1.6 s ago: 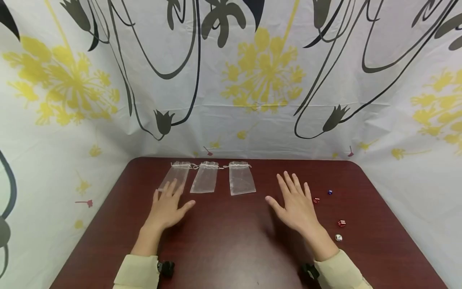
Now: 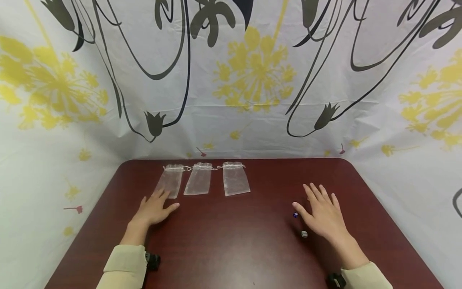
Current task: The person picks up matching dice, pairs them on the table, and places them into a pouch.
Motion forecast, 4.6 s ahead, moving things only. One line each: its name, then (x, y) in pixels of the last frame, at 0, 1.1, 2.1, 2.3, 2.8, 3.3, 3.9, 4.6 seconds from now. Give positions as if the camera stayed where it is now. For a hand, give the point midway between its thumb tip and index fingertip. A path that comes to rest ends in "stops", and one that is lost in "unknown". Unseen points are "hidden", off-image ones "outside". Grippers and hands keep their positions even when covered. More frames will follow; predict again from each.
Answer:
small blue die: (295, 214) hidden (295, 215) (295, 215) (289, 210) (287, 199) (268, 201) (238, 211)
right hand: (304, 194) (296, 210) (297, 216) (297, 216) (294, 212) (289, 202) (271, 202) (241, 213)

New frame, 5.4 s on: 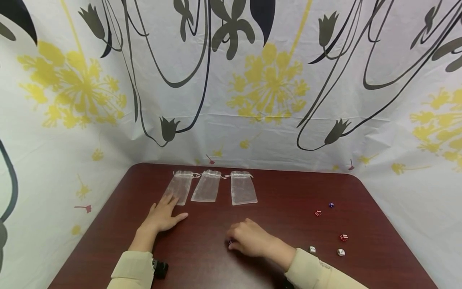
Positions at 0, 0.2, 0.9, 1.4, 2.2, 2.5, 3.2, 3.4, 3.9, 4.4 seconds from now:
right hand: (234, 245) (233, 246) (234, 237) (247, 210) (274, 200) (281, 200) (306, 195) (310, 195) (321, 193) (328, 193)

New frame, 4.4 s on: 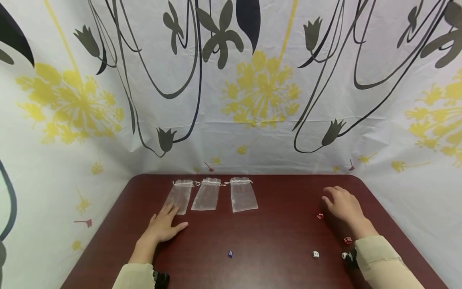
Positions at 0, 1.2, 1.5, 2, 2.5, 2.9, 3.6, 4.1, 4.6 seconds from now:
small blue die: (331, 206) (331, 206) (331, 206) (331, 206) hidden hidden (328, 196) (310, 199) (293, 212)
right hand: (328, 194) (330, 204) (331, 205) (333, 198) (336, 205) (337, 206) (326, 199) (310, 204) (293, 216)

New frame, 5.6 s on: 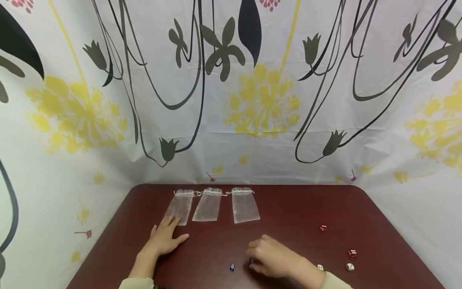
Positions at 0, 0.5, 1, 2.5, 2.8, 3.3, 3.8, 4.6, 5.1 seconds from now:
small blue die: (252, 261) (246, 269) stops
sheer white drawstring pouch: (180, 207) (180, 207) (180, 207) (180, 208) (180, 208) (184, 203) (194, 197) (220, 210) (232, 218)
left hand: (188, 226) (188, 227) (187, 221) (178, 211) (177, 208) (181, 203) (192, 196) (217, 209) (227, 218)
right hand: (256, 264) (247, 275) (247, 272) (263, 236) (263, 236) (265, 234) (265, 231) (261, 221) (252, 204)

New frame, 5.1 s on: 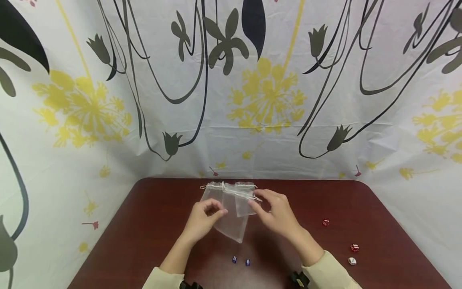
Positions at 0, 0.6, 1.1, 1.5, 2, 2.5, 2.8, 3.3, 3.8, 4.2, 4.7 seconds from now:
sheer white drawstring pouch: (235, 212) (239, 212) (236, 216) (234, 215) (232, 217) (232, 213) (229, 212) (227, 212) stops
left hand: (230, 212) (230, 202) (235, 204) (237, 207) (239, 201) (234, 206) (229, 204) (226, 205) stops
right hand: (255, 199) (255, 203) (251, 207) (246, 209) (245, 206) (246, 208) (247, 214) (243, 231) (239, 242) (235, 251) (236, 259)

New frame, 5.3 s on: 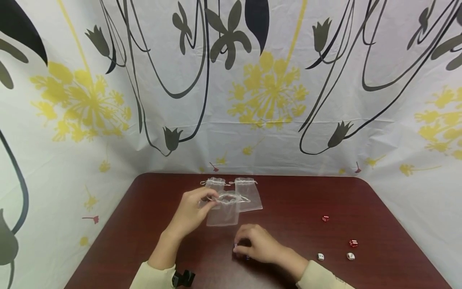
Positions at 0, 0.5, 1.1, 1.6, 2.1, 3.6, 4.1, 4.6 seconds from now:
small blue die: (235, 246) (244, 226) (265, 204) (275, 190) (250, 190) (232, 223) (229, 223) (226, 222)
sheer white drawstring pouch: (224, 210) (223, 209) (223, 211) (225, 210) (234, 212) (225, 210) (222, 210) (220, 210)
left hand: (223, 201) (222, 202) (222, 202) (225, 202) (233, 202) (225, 201) (221, 201) (220, 202)
right hand: (238, 248) (247, 230) (267, 207) (277, 194) (252, 195) (265, 202) (257, 217) (251, 240)

